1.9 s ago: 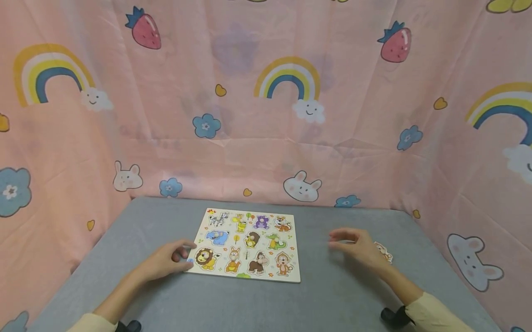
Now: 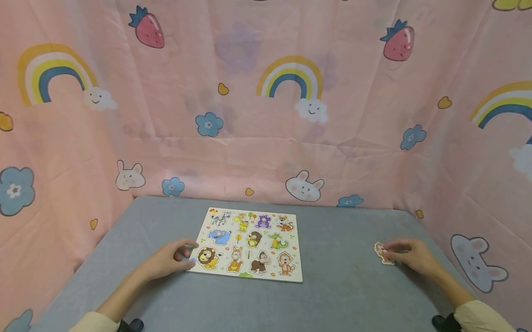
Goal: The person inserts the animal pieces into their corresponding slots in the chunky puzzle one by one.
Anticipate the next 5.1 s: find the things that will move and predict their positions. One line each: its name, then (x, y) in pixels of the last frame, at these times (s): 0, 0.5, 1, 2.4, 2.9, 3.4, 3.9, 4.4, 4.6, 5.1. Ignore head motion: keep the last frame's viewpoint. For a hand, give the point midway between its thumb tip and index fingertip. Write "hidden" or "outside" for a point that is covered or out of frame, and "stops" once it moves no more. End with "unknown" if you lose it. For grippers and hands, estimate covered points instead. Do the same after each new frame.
monkey puzzle piece: (385, 253) (384, 253) (383, 242) (319, 249) (302, 254) (289, 260) (286, 261) stops
right hand: (388, 250) (388, 251) (387, 239) (325, 246) (308, 252) (296, 258) (292, 258) (291, 261) stops

